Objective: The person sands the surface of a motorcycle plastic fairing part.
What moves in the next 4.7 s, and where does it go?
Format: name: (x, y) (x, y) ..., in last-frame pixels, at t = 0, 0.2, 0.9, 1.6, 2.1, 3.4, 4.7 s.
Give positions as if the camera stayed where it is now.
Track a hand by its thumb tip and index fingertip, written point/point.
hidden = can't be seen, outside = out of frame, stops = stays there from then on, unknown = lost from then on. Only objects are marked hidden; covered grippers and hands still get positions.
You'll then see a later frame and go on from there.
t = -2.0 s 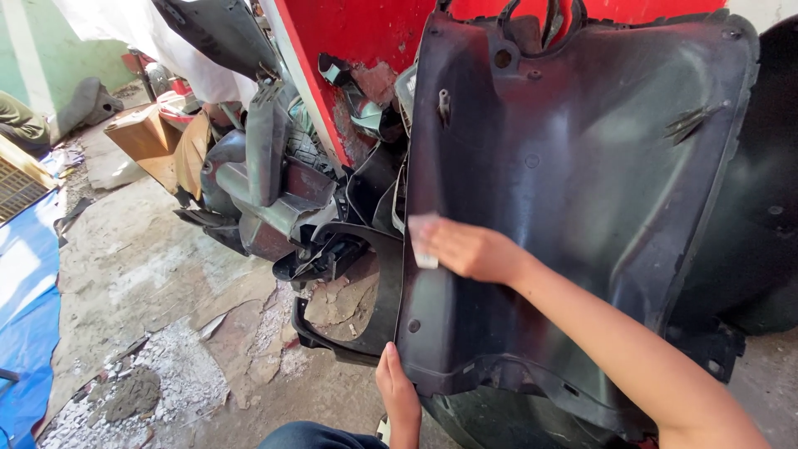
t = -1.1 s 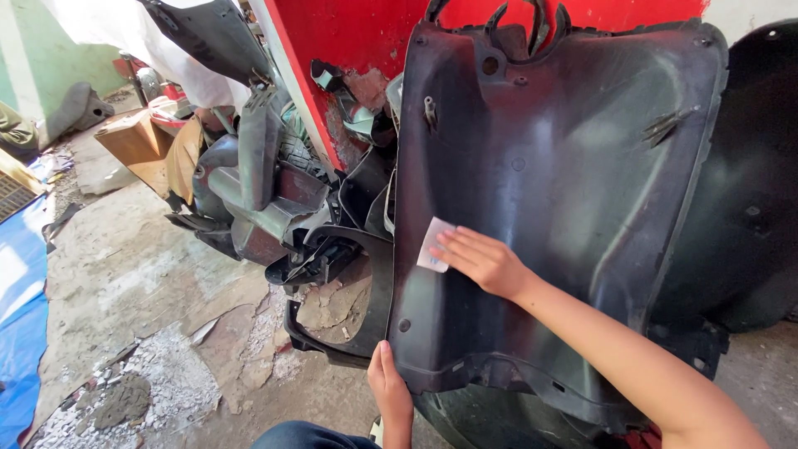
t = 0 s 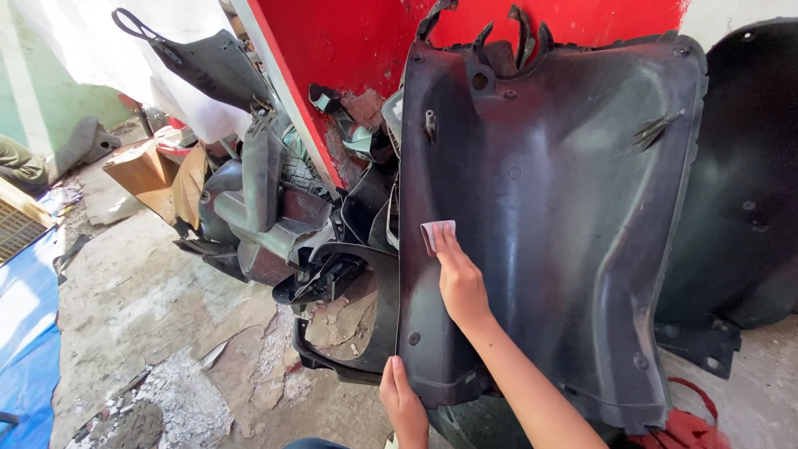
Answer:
folded piece of pale sandpaper: (438, 237) (464, 227) (459, 194) (452, 161) (445, 166) (441, 132) (418, 166)
left hand: (395, 359)/(408, 367) (394, 360)/(408, 369) (391, 363)/(405, 366) (390, 364)/(391, 359) (393, 364)/(390, 358) (399, 363)/(412, 369) (396, 362)/(409, 376)
right hand: (451, 254)/(443, 225) (464, 249)/(458, 219) (459, 214)/(452, 184) (453, 180)/(448, 152) (448, 186)/(443, 162) (447, 152)/(444, 129) (432, 189)/(423, 156)

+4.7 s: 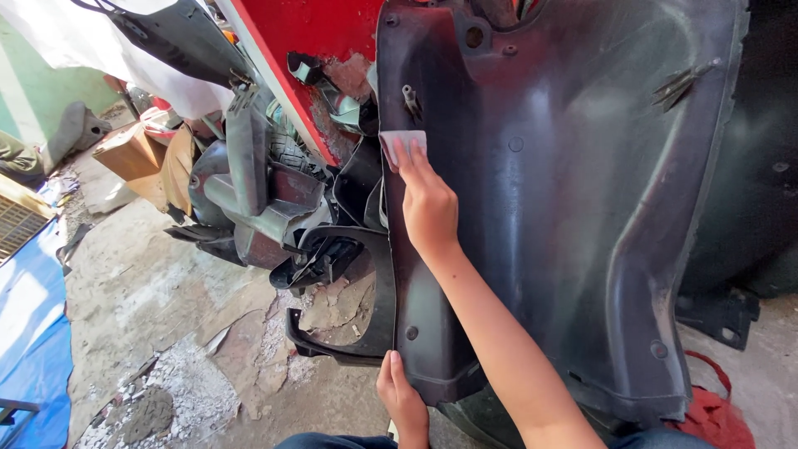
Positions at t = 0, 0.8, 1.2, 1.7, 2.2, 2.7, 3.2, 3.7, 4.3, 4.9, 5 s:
folded piece of pale sandpaper: (403, 148) (416, 166) (417, 183) (444, 199) (455, 219) (431, 237) (435, 247) (460, 248) (432, 252) (418, 259) (411, 231)
left hand: (393, 354)/(407, 367) (396, 353)/(406, 369) (394, 355)/(407, 370) (394, 357)/(406, 371) (396, 356)/(411, 367) (395, 356)/(409, 356) (393, 357)/(404, 354) (394, 356)/(408, 360) (393, 357)/(403, 351) stops
right hand: (419, 173)/(408, 137) (430, 186)/(419, 158) (433, 203)/(421, 179) (451, 220)/(441, 195) (457, 237)/(450, 213) (442, 259)/(430, 230) (445, 269)/(433, 241) (464, 271)/(453, 247) (448, 275)/(428, 252) (436, 273)/(417, 267) (431, 254)/(411, 242)

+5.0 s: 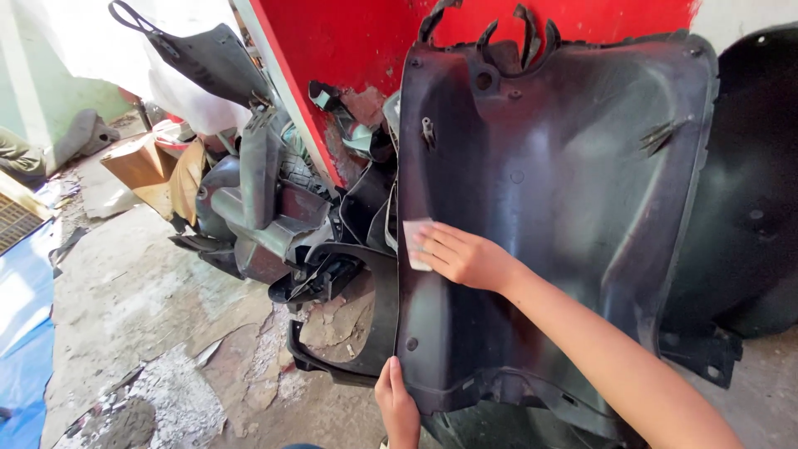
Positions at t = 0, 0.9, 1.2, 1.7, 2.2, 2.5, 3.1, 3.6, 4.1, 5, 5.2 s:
folded piece of pale sandpaper: (419, 243) (418, 272) (420, 250) (416, 291) (419, 261) (424, 271) (427, 192) (425, 179) (427, 229) (441, 256) (440, 295)
right hand: (436, 265)/(418, 253) (435, 286)/(412, 273) (435, 267)/(412, 254) (430, 300)/(412, 288) (438, 272)/(415, 261) (445, 277)/(421, 267) (437, 208)/(418, 194) (436, 197)/(414, 180) (445, 240)/(420, 229) (458, 277)/(436, 265) (458, 293)/(435, 286)

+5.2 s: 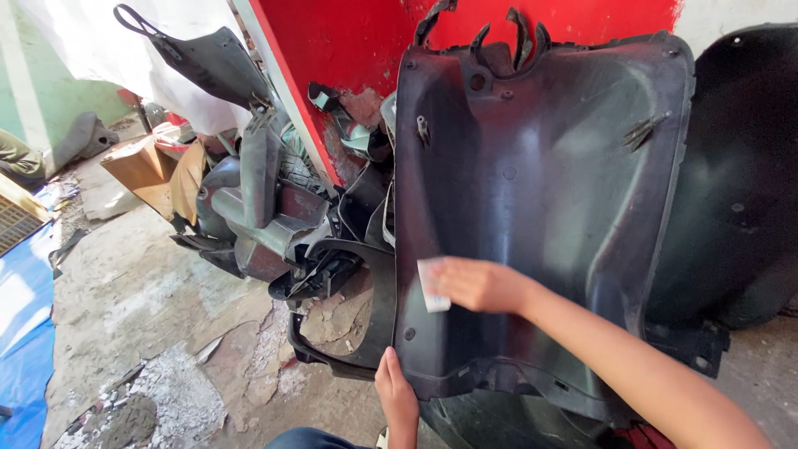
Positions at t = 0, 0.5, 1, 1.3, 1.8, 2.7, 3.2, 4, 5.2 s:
folded piece of pale sandpaper: (434, 284) (433, 235) (435, 223) (438, 190) (417, 190) (431, 173) (440, 196) (430, 249) (440, 283)
right hand: (451, 283)/(429, 277) (449, 250)/(426, 238) (454, 235)/(430, 221) (451, 215)/(430, 200) (436, 202)/(415, 186) (443, 191)/(432, 167) (444, 216)/(435, 193) (444, 266)/(434, 252) (450, 304)/(444, 279)

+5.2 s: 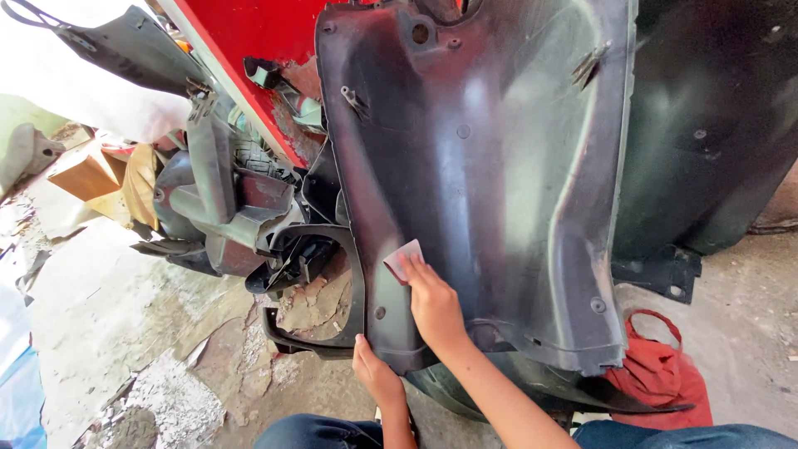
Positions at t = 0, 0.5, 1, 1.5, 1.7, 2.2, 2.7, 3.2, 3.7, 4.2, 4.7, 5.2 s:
folded piece of pale sandpaper: (404, 261) (440, 262) (437, 285) (424, 301) (443, 297) (425, 312) (436, 315) (442, 324) (432, 333) (436, 331) (467, 324) (464, 321)
left hand: (358, 338)/(377, 334) (361, 337)/(370, 330) (362, 337)/(373, 328) (360, 337)/(377, 330) (359, 338)/(379, 333) (361, 338)/(380, 333) (363, 337)/(380, 333) (364, 336)/(380, 331) (364, 336)/(383, 334) (363, 336)/(382, 331) (369, 333)/(386, 334) (375, 331)/(391, 329)
right hand: (418, 280)/(408, 256) (445, 282)/(437, 259) (442, 303)/(435, 278) (436, 323)/(429, 293) (450, 319)/(442, 292) (436, 333)/(428, 303) (447, 336)/(439, 308) (448, 342)/(444, 313) (446, 358)/(430, 324) (453, 356)/(436, 327) (476, 347)/(461, 319) (476, 347)/(461, 316)

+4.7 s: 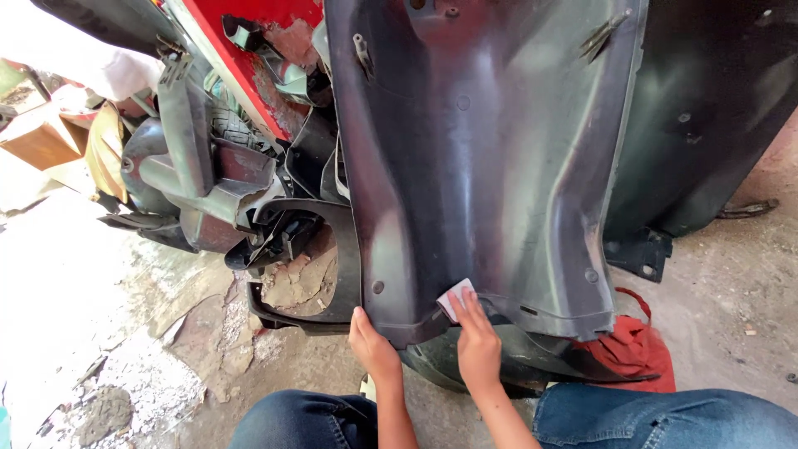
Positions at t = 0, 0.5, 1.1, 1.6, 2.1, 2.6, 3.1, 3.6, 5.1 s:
folded piece of pale sandpaper: (456, 299) (454, 297) (471, 293) (471, 296) (507, 275) (511, 280) (508, 287) (512, 282) (512, 278)
large black plastic fairing panel: (481, 150) (482, 147) (487, 149) (469, 161) (480, 157) (490, 154) (485, 165) (484, 156) (479, 165)
left hand: (355, 310)/(374, 309) (363, 308)/(378, 305) (361, 305)/(385, 301) (368, 314)/(390, 315) (389, 317)/(410, 311) (400, 303)/(418, 315) (393, 309)/(403, 297) (389, 302)/(403, 301) (384, 302)/(394, 302)
right hand: (465, 322)/(451, 295) (465, 323)/(451, 292) (475, 314)/(469, 286) (477, 317)/(469, 290) (514, 301)/(503, 271) (516, 307)/(505, 274) (513, 315)/(504, 282) (515, 310)/(504, 278) (507, 306)/(498, 275)

